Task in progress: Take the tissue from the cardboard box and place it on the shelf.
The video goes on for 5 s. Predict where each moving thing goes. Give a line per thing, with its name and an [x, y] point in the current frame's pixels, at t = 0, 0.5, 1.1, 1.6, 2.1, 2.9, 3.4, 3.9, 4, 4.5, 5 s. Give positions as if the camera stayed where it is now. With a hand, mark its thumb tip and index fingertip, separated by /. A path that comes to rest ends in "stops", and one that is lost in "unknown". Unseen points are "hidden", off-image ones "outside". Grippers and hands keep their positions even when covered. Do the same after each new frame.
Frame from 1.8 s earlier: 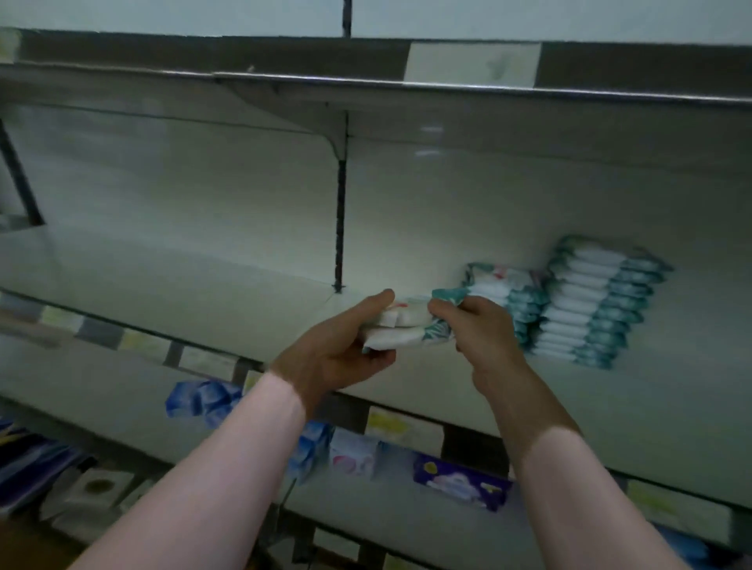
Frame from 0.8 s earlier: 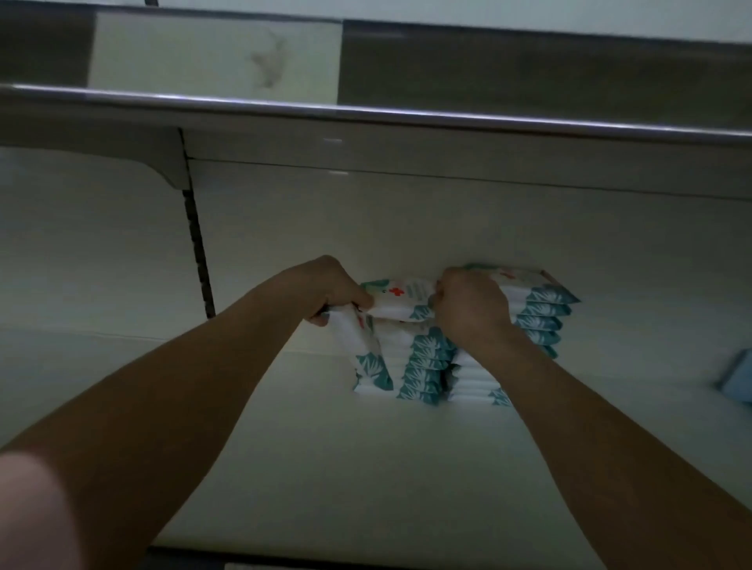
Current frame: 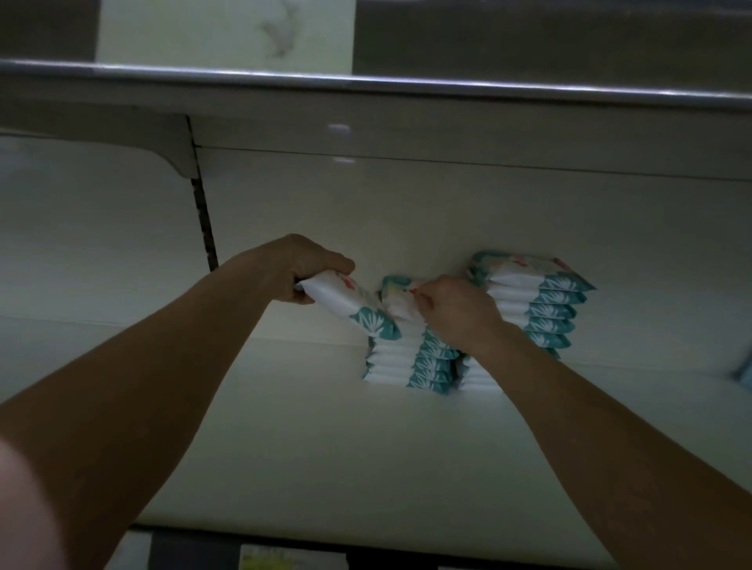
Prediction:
white and teal tissue pack: [399, 296] [428, 315] [428, 315] [428, 315] [428, 315] [428, 315] [428, 315] [428, 315] [428, 315] [428, 315] hidden
white and teal tissue pack: [350, 303] [355, 268] [421, 299] [417, 290] [417, 290] [426, 295] [442, 297] [442, 297] [442, 297] [442, 297] hidden
left hand: [356, 270]/[341, 280] [358, 236]/[354, 243] [387, 278]/[385, 287] [389, 304]/[396, 313] [395, 306]/[395, 306] [417, 290]/[414, 281] [420, 303]/[417, 286] [423, 307]/[434, 282] [434, 307]/[443, 277] [425, 311]/[436, 272] [389, 318]/[374, 292]
right hand: [419, 289]/[427, 305] [387, 295]/[384, 271] [455, 298]/[451, 288] [439, 296]/[441, 289] [439, 298]/[438, 287] [445, 294]/[432, 294] [489, 268]/[497, 254] [479, 278]/[487, 258] [479, 276]/[487, 253] [482, 273]/[492, 255] [405, 301]/[388, 289]

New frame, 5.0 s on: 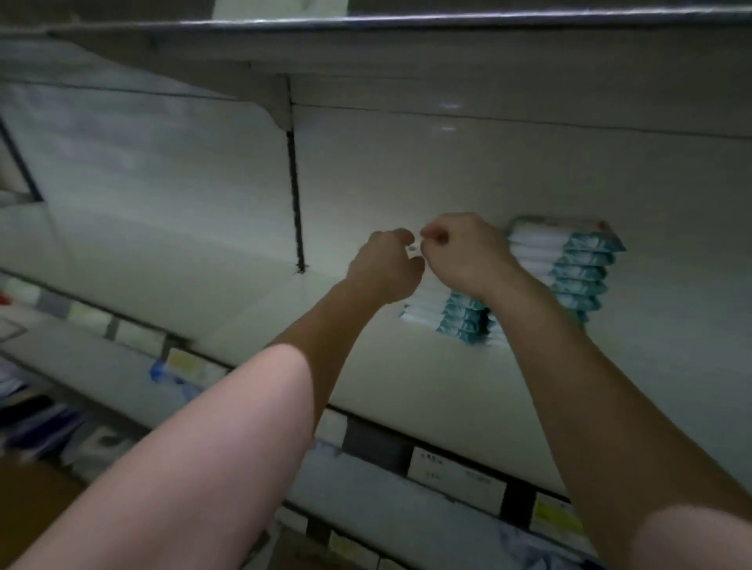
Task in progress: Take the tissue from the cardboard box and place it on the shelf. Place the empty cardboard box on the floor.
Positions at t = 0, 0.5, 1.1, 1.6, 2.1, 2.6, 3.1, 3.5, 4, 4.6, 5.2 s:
left hand: [418, 253]/[412, 232] outside unknown
right hand: [427, 234]/[418, 226] outside unknown

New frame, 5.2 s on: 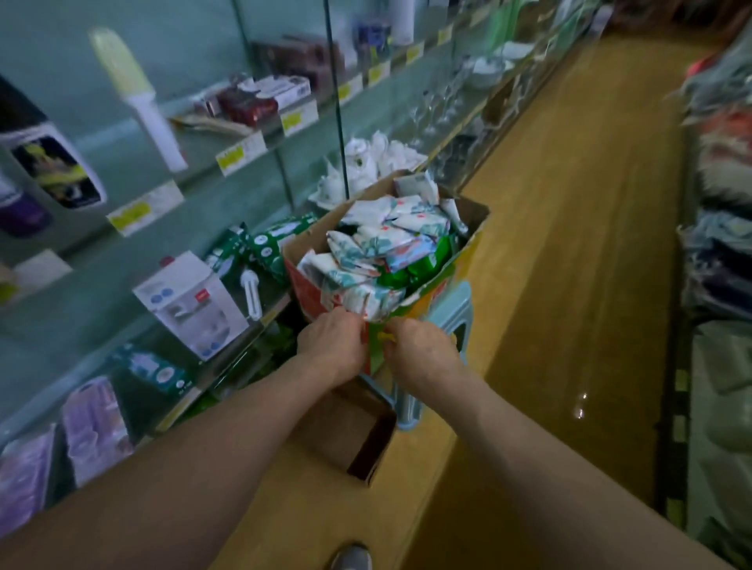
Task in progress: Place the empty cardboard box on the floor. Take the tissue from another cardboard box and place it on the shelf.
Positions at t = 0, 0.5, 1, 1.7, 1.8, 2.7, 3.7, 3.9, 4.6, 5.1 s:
white and teal tissue pack: [421, 222] [421, 222] [410, 221] [440, 166] [465, 149] hidden hidden hidden hidden hidden
white and teal tissue pack: [368, 212] [368, 212] [370, 210] [384, 198] [409, 192] hidden hidden hidden hidden hidden
left hand: [365, 333]/[360, 337] [373, 241]/[365, 237] [373, 209]/[368, 224] [394, 196]/[387, 207] [423, 184]/[412, 201] unknown
right hand: [383, 339]/[386, 335] [402, 241]/[396, 233] [407, 229]/[410, 214] [449, 172]/[446, 171] [474, 155]/[469, 155] unknown

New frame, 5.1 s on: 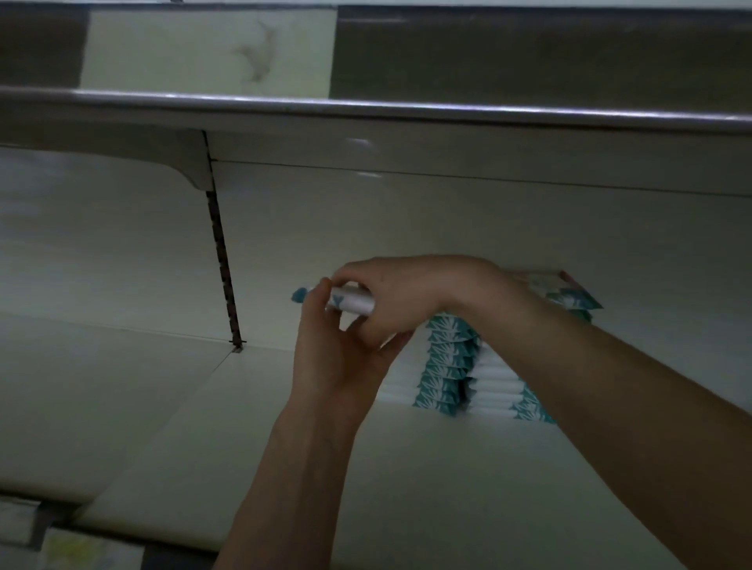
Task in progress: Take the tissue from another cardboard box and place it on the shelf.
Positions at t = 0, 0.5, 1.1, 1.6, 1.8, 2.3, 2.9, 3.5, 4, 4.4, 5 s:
white and teal tissue pack: [343, 301] [387, 291] [442, 264] [431, 284] [432, 285] [441, 289] [434, 292] stops
left hand: [336, 281]/[368, 276] [400, 293]/[406, 288] [407, 246]/[405, 239] [412, 262]/[410, 266] [442, 266]/[423, 261] [425, 306]/[433, 273] [416, 297]/[425, 257] [314, 346]/[296, 314] outside unknown
right hand: [353, 330]/[332, 293] [398, 253]/[419, 284] [444, 251]/[462, 256] [443, 288]/[459, 279] [452, 305]/[453, 277] [454, 304]/[454, 274] [442, 302]/[434, 265] [331, 358]/[331, 323] outside unknown

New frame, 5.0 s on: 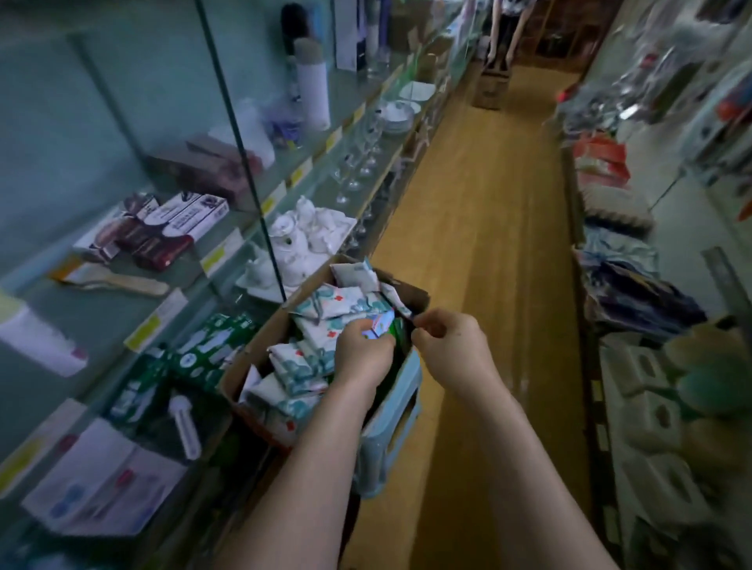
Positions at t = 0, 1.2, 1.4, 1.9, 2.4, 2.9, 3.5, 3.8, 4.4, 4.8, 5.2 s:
white and teal tissue pack: [395, 300] [383, 291] [384, 289] [403, 277] [571, 292] outside hidden hidden hidden hidden hidden
white and teal tissue pack: [355, 276] [360, 272] [358, 278] [364, 298] [519, 294] outside hidden hidden hidden hidden hidden
left hand: [387, 333]/[380, 320] [366, 259]/[369, 283] [366, 272]/[371, 284] [378, 306]/[381, 305] [540, 320]/[545, 310] outside unknown
right hand: [420, 330]/[412, 321] [385, 301]/[388, 301] [388, 295]/[388, 302] [408, 285]/[401, 277] [571, 318]/[562, 291] outside unknown

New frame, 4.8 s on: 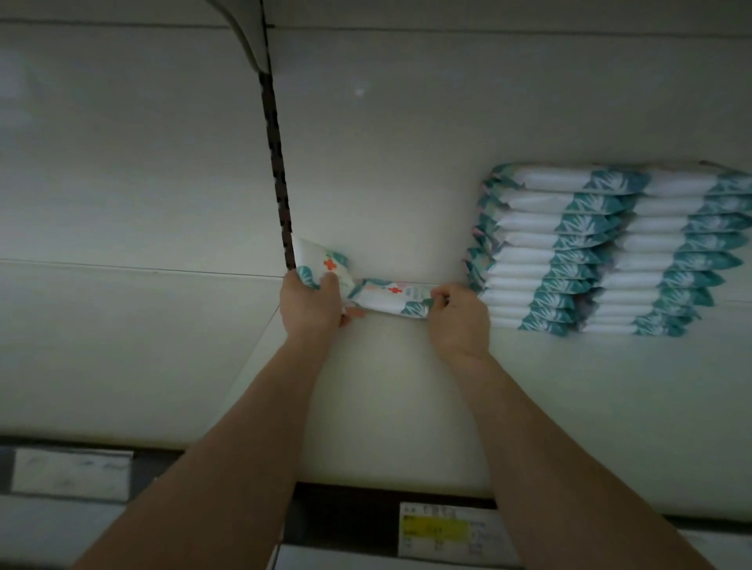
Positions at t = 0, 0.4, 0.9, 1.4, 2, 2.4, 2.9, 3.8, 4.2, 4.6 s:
white and teal tissue pack: [396, 299] [390, 303] [386, 316] [386, 316] [386, 316] [386, 316] [392, 316] [391, 315] [381, 315] hidden
white and teal tissue pack: [323, 266] [352, 256] [379, 272] [388, 280] [386, 290] [389, 291] [391, 292] [389, 293] [383, 292] hidden
left hand: [325, 273]/[320, 275] [328, 261]/[334, 255] [354, 268]/[340, 257] [342, 281]/[350, 283] [339, 305]/[346, 279] [340, 304]/[356, 268] [358, 307]/[354, 268] [347, 308]/[349, 271] [334, 314]/[320, 286] [274, 385]/[253, 351]
right hand: [444, 294]/[437, 293] [426, 281]/[424, 293] [391, 267]/[421, 243] [412, 297]/[410, 274] [434, 300]/[418, 287] [436, 298]/[415, 287] [420, 301]/[424, 297] [437, 313]/[431, 299] [420, 297]/[420, 275] [338, 354]/[319, 343]

